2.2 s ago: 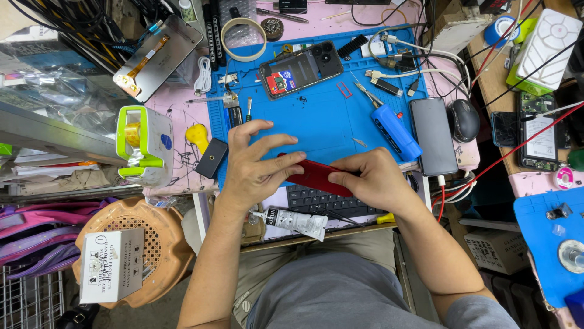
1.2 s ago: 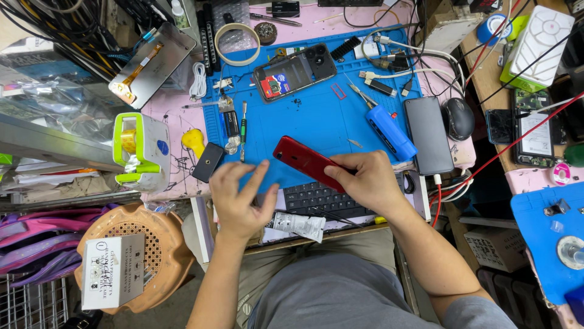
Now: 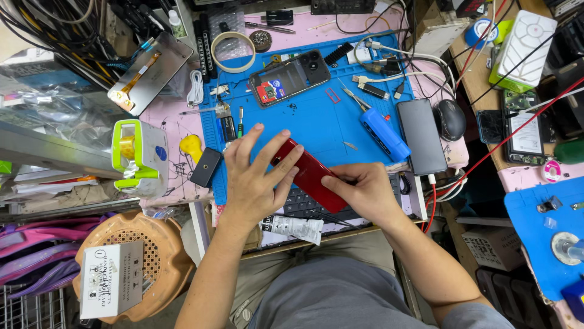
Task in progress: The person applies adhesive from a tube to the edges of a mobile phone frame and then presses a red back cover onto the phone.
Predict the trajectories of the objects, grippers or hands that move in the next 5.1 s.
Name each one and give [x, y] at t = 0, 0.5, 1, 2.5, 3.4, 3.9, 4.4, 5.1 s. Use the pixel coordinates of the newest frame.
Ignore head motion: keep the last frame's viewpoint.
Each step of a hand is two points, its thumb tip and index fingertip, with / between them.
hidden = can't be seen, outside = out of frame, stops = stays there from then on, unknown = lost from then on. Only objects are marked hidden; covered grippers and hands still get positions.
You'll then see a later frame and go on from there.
red smartphone: [312, 176] [314, 180] [311, 170] [325, 187] [328, 195] [322, 203] [331, 185] [320, 157]
left hand: [294, 168]/[301, 149] [310, 182]/[318, 167] [274, 162]/[268, 147] [322, 185]/[298, 194] [313, 189]/[306, 196] [284, 147]/[288, 167] [278, 160]/[280, 171] [304, 179]/[298, 199]
right hand: [327, 180]/[324, 172] [328, 182]/[324, 172] [329, 179]/[327, 168] [324, 182]/[320, 169] [328, 187]/[322, 174] [320, 198]/[315, 181] [330, 174]/[326, 164] [333, 161]/[326, 155]

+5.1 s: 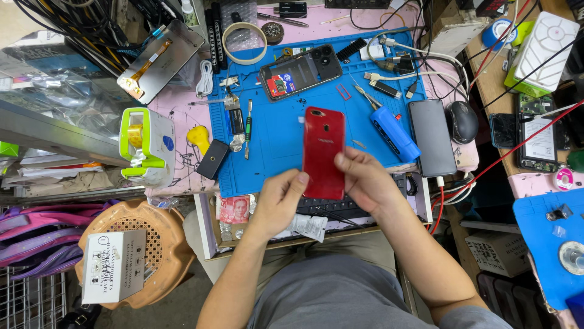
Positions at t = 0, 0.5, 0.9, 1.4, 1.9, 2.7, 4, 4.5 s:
red smartphone: [324, 154] [320, 139] [322, 139] [320, 137] [317, 142] [321, 140] [316, 145] [321, 143]
left hand: [307, 175]/[300, 195] [296, 164]/[293, 187] [285, 163]/[287, 159] [280, 165]/[281, 191] [279, 163]/[280, 188] [283, 168]/[289, 163] [297, 171]/[297, 192] [300, 178]/[299, 187]
right hand: [337, 158]/[330, 151] [326, 167]/[319, 163] [331, 162]/[323, 159] [328, 167]/[321, 159] [327, 171]/[319, 163] [329, 170]/[322, 161] [322, 178]/[316, 168] [326, 175]/[321, 166]

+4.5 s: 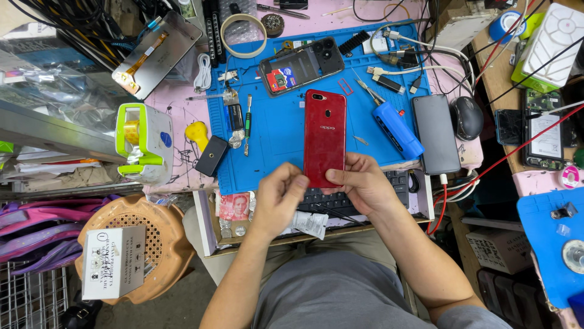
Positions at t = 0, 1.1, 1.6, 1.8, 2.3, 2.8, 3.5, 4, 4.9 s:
red smartphone: [325, 140] [323, 139] [328, 136] [325, 141] [327, 143] [319, 150] [330, 171] [325, 186] [324, 189]
left hand: [304, 175]/[302, 185] [303, 157]/[304, 181] [311, 161]/[303, 176] [303, 148]/[304, 173] [305, 163]/[302, 179] [304, 152]/[302, 148] [316, 173]/[311, 176] [307, 166]/[300, 161] [296, 157]/[300, 137]
right hand: [330, 172]/[324, 163] [328, 171]/[323, 161] [332, 168]/[327, 159] [328, 174]/[323, 163] [331, 177]/[323, 165] [327, 185]/[319, 172] [328, 164]/[322, 149] [323, 178]/[321, 164] [321, 174]/[315, 167]

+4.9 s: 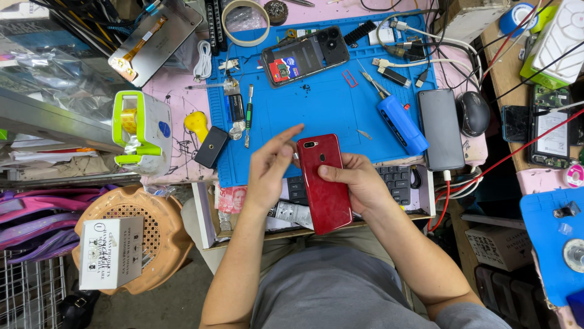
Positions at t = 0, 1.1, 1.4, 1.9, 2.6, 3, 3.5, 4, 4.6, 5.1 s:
red smartphone: [325, 184] [324, 185] [326, 188] [331, 189] [329, 190] [326, 199] [334, 188] [331, 203] [333, 212] [327, 218]
left hand: [297, 151]/[302, 130] [310, 165]/[303, 173] [310, 167]/[307, 176] [318, 184]/[311, 191] [314, 179]/[306, 199] [307, 161]/[302, 183] [321, 185]/[312, 201] [320, 181]/[302, 188] [324, 204]/[322, 160] [314, 194]/[302, 178]
right hand: [323, 168]/[317, 161] [324, 177]/[317, 159] [318, 179]/[315, 164] [326, 174]/[322, 163] [322, 179]/[320, 168] [319, 189]/[317, 177] [328, 181]/[324, 165] [328, 191]/[321, 178] [333, 198]/[325, 190] [327, 209]/[317, 192]

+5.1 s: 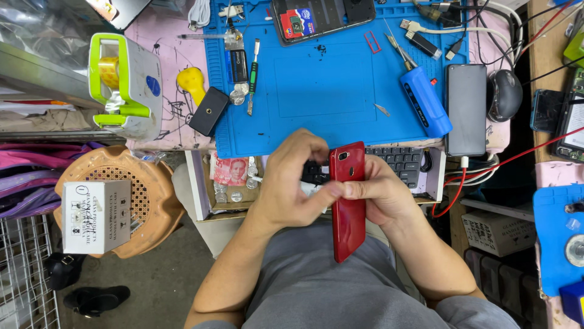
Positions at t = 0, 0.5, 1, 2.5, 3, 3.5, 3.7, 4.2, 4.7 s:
red smartphone: [349, 200] [350, 199] [349, 194] [343, 198] [338, 200] [336, 194] [330, 175] [324, 172] [324, 174]
left hand: [341, 174]/[329, 153] [345, 161]/[327, 163] [332, 152]/[332, 157] [323, 165]/[324, 163] [346, 174]/[312, 182] [329, 164]/[326, 157] [311, 150]/[309, 145] [320, 158]/[319, 146] [317, 160]/[313, 151]
right hand: [347, 188]/[336, 169] [343, 188]/[337, 165] [341, 188]/[338, 164] [355, 181]/[343, 177] [337, 188]/[332, 187] [326, 177]/[322, 173] [339, 170]/[330, 162] [342, 175]/[335, 157] [343, 175]/[342, 168]

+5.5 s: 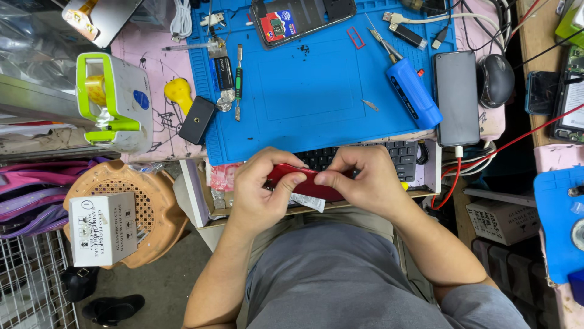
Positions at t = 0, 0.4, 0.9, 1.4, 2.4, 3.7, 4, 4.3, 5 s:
left hand: [302, 172]/[298, 164] [297, 169]/[291, 161] [305, 174]/[302, 165] [275, 169]/[267, 159] [309, 189]/[302, 177] [298, 184]/[289, 173] [307, 187]/[302, 175] [295, 175]/[286, 164] [316, 182]/[310, 172]
right hand: [319, 178]/[332, 176] [326, 179]/[321, 171] [330, 156]/[336, 165] [380, 153]/[374, 150] [327, 187]/[340, 184] [330, 181]/[334, 173] [321, 185]/[333, 177] [360, 138]/[362, 106] [316, 186]/[348, 182]

